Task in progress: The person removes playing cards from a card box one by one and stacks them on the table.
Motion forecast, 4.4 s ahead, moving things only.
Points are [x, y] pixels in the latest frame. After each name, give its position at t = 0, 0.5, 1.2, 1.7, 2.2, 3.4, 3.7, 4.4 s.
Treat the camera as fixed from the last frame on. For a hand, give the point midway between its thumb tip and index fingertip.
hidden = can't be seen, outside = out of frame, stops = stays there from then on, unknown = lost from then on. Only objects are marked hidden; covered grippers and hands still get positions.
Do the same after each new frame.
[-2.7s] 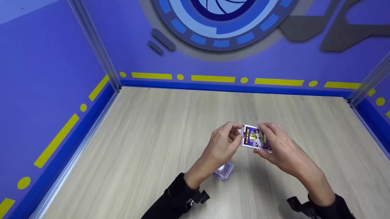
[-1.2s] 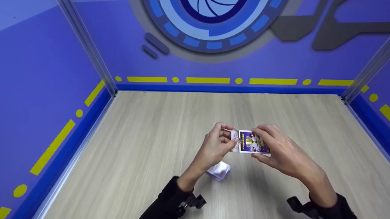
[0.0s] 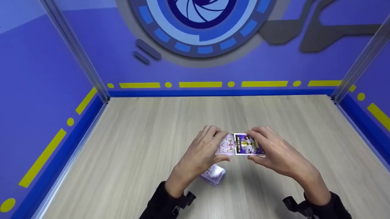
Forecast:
purple playing card box: [249, 144] [257, 138] stops
pink-backed playing card: [225, 144] [214, 148] [211, 171] stops
left hand: [230, 148] [210, 148] [207, 169] [208, 170] [209, 169] [212, 173] [211, 173] [229, 147]
right hand: [250, 147] [259, 142] stops

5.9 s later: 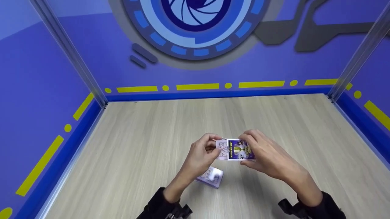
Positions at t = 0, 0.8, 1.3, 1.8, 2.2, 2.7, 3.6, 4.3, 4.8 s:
purple playing card box: [241, 150] [263, 134] [275, 129] [278, 131] [276, 133] [275, 134] [276, 134] [277, 137] [267, 159]
pink-backed playing card: [222, 150] [218, 143] [219, 152] [215, 166] [216, 173] [217, 177] [219, 177] [212, 184] [212, 184]
left hand: [223, 146] [213, 142] [219, 154] [213, 168] [211, 176] [211, 179] [209, 179] [226, 153] [246, 166]
right hand: [242, 153] [265, 139] [276, 135] [280, 136] [279, 138] [277, 140] [278, 140] [279, 142] [271, 164]

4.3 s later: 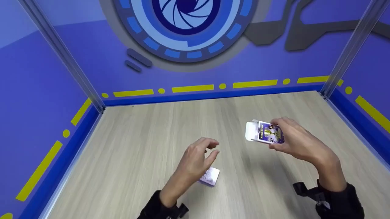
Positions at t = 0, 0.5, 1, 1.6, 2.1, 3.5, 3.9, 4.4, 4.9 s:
purple playing card box: [269, 133] [259, 155] [251, 163] [248, 164] [255, 157] [265, 143] stops
pink-backed playing card: hidden hidden hidden [231, 165] [229, 158] [207, 161] [207, 168] [209, 173] [210, 175]
left hand: [220, 151] [238, 163] [238, 162] [237, 162] [227, 151] [209, 163] [207, 171] [208, 176] [207, 178]
right hand: [271, 138] [263, 160] [255, 169] [253, 168] [257, 162] [269, 150] stops

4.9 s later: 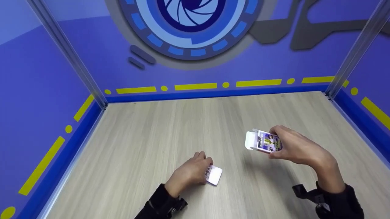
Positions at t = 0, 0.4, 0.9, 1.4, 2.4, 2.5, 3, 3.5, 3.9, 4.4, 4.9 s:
purple playing card box: [266, 142] [266, 142] [265, 141] [261, 147] [245, 161] [244, 162] [243, 163] [246, 161] [249, 156] [254, 150] [262, 143]
pink-backed playing card: hidden hidden hidden hidden hidden hidden hidden [229, 162] [228, 156] [217, 147] [213, 147]
left hand: [209, 177] [208, 176] [220, 155] [233, 155] [233, 158] [233, 159] [233, 160] [231, 156] [226, 151] [212, 145] [216, 150]
right hand: [270, 148] [270, 148] [268, 146] [263, 152] [248, 165] [247, 166] [246, 167] [248, 165] [249, 161] [255, 155] [264, 149]

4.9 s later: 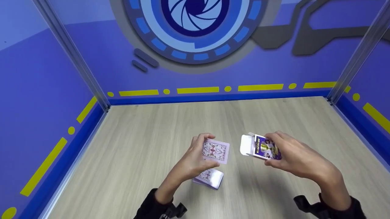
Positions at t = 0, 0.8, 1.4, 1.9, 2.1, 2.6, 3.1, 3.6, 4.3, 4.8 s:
purple playing card box: [264, 147] [273, 143] [275, 142] [274, 142] [274, 142] [274, 142] [274, 142] [274, 142] [259, 141] [243, 148]
pink-backed playing card: [215, 151] [213, 154] [212, 164] [213, 174] [214, 177] stops
left hand: [218, 154] [218, 155] [215, 166] [213, 178] [215, 181] [214, 182] [213, 181] [213, 181] [228, 151] [227, 151]
right hand: [266, 153] [274, 149] [276, 147] [275, 147] [276, 148] [275, 148] [275, 148] [275, 147] [261, 145] [244, 151]

